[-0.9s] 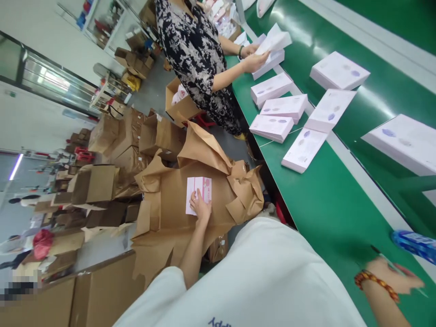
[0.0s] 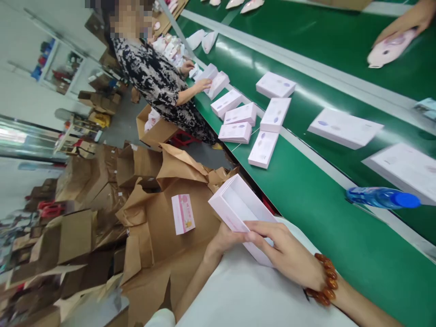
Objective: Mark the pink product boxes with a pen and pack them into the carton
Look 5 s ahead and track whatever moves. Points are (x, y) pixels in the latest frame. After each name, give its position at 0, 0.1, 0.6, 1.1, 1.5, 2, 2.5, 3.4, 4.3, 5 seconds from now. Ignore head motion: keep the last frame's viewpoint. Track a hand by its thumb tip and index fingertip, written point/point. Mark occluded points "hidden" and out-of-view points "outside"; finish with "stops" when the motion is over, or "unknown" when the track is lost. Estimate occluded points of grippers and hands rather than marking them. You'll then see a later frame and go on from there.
pink product box: (263, 148) (263, 148) (263, 148) (263, 148) (263, 148) (263, 148) (258, 154) (288, 144) stops
pink product box: (275, 114) (275, 114) (275, 114) (275, 114) (275, 114) (275, 114) (275, 114) (280, 118) (276, 123) (276, 123)
pink product box base: (242, 213) (248, 213) (263, 214) (273, 212) (279, 209) (285, 213) (346, 226) (364, 215) (347, 203) outside
pink product box lid: (233, 221) (238, 220) (249, 218) (258, 211) (261, 208) (268, 213) (334, 221) (352, 202) (337, 195) (284, 155)
left hand: (248, 242)/(250, 218) (259, 243)/(256, 218) (283, 255)/(275, 214) (275, 244)/(272, 212) (282, 241)/(261, 192) (284, 253)/(270, 196) (264, 159)/(253, 154) (274, 136)/(271, 113) (319, 190)/(332, 158) (281, 172)/(286, 164)
right hand: (251, 227)/(241, 231) (267, 215)/(259, 219) (287, 202)/(281, 203) (276, 223)/(281, 200) (278, 224)/(290, 202) (280, 229)/(299, 207) (343, 228)/(369, 226) (365, 213)/(390, 221) (349, 205)/(373, 203) (421, 258)/(432, 241)

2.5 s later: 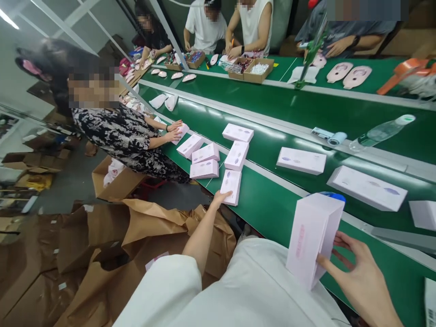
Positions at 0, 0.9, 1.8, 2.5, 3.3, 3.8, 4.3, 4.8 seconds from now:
pink product box: (230, 187) (245, 178) stops
pink product box base: (316, 240) (323, 232) (297, 222) (363, 246) (312, 277) (292, 238) (300, 257) (310, 282)
pink product box lid: (304, 242) (307, 231) (286, 218) (246, 187) (260, 182) (271, 237) (273, 255) (274, 276)
left hand: (236, 190)/(226, 187) (239, 167)/(231, 149) (283, 214)/(284, 180) (251, 204)/(254, 194) (270, 200)/(282, 197) (279, 222)/(295, 217) unknown
right hand: (314, 245)/(331, 233) (321, 225)/(340, 223) (308, 222)/(322, 213) (365, 257)/(364, 237) (352, 262)/(322, 240) (405, 262)/(369, 250) (331, 202)/(336, 211) (412, 264)/(424, 278)

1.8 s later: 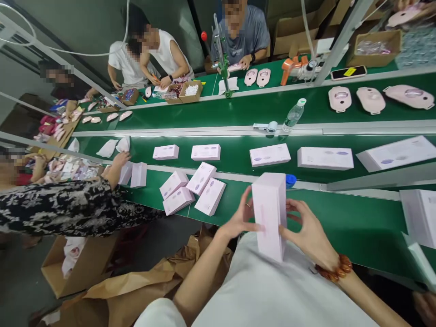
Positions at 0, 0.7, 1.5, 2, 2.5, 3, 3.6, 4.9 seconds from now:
thin pen: hidden hidden hidden hidden hidden (368, 254) (364, 278) (334, 223)
pink product box base: (274, 216) (321, 215) (301, 267) (277, 234) (289, 251) (304, 272) (320, 268) (300, 251)
pink product box lid: (264, 218) (220, 206) (230, 195) (260, 245) (267, 263) (276, 286) (286, 271) (274, 268)
left hand: (254, 223)/(246, 186) (226, 227)/(227, 213) (239, 216)/(250, 204) (254, 233)/(267, 217) unknown
right hand: (274, 222)/(283, 204) (317, 238)/(312, 216) (310, 250)/(289, 234) (340, 226)/(320, 225) (289, 186)/(296, 191) (335, 238)/(348, 243) (298, 260)/(336, 290) (312, 208)/(320, 217)

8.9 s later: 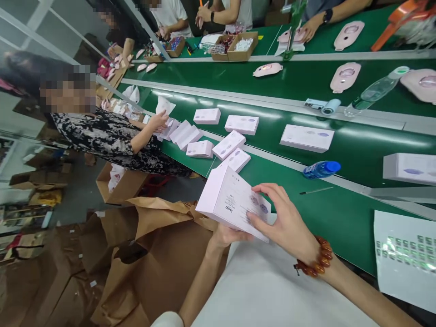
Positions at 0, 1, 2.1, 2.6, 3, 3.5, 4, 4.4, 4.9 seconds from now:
pink product box: (235, 203) (245, 202) (252, 203) (258, 198) (270, 198) (267, 202) (288, 214) (295, 220) (286, 223)
left hand: (251, 242)/(247, 203) (261, 241)/(258, 203) (271, 241)/(241, 195) unknown
right hand: (250, 210)/(252, 192) (259, 211)/(264, 189) (259, 227)/(268, 197) (264, 234)/(277, 195) (278, 239)/(296, 186) (276, 244)/(281, 193) (303, 246)/(299, 194) (324, 248)/(304, 200) (319, 178)/(310, 182)

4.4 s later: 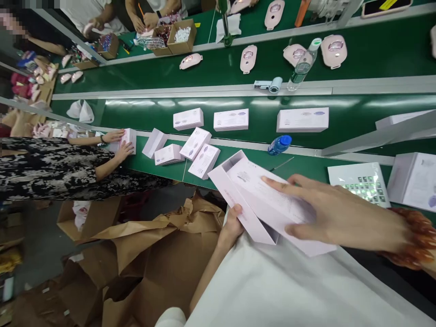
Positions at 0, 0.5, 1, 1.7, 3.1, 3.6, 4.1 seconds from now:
thin pen: (282, 163) (282, 163) (276, 177) (330, 193) hidden hidden (328, 197)
pink product box: (262, 202) (255, 207) (247, 212) (257, 220) (256, 222) (256, 222) (251, 204)
right hand: (286, 221)/(265, 181) (274, 156)/(270, 161) (276, 171)/(288, 176) (281, 188)/(294, 206) unknown

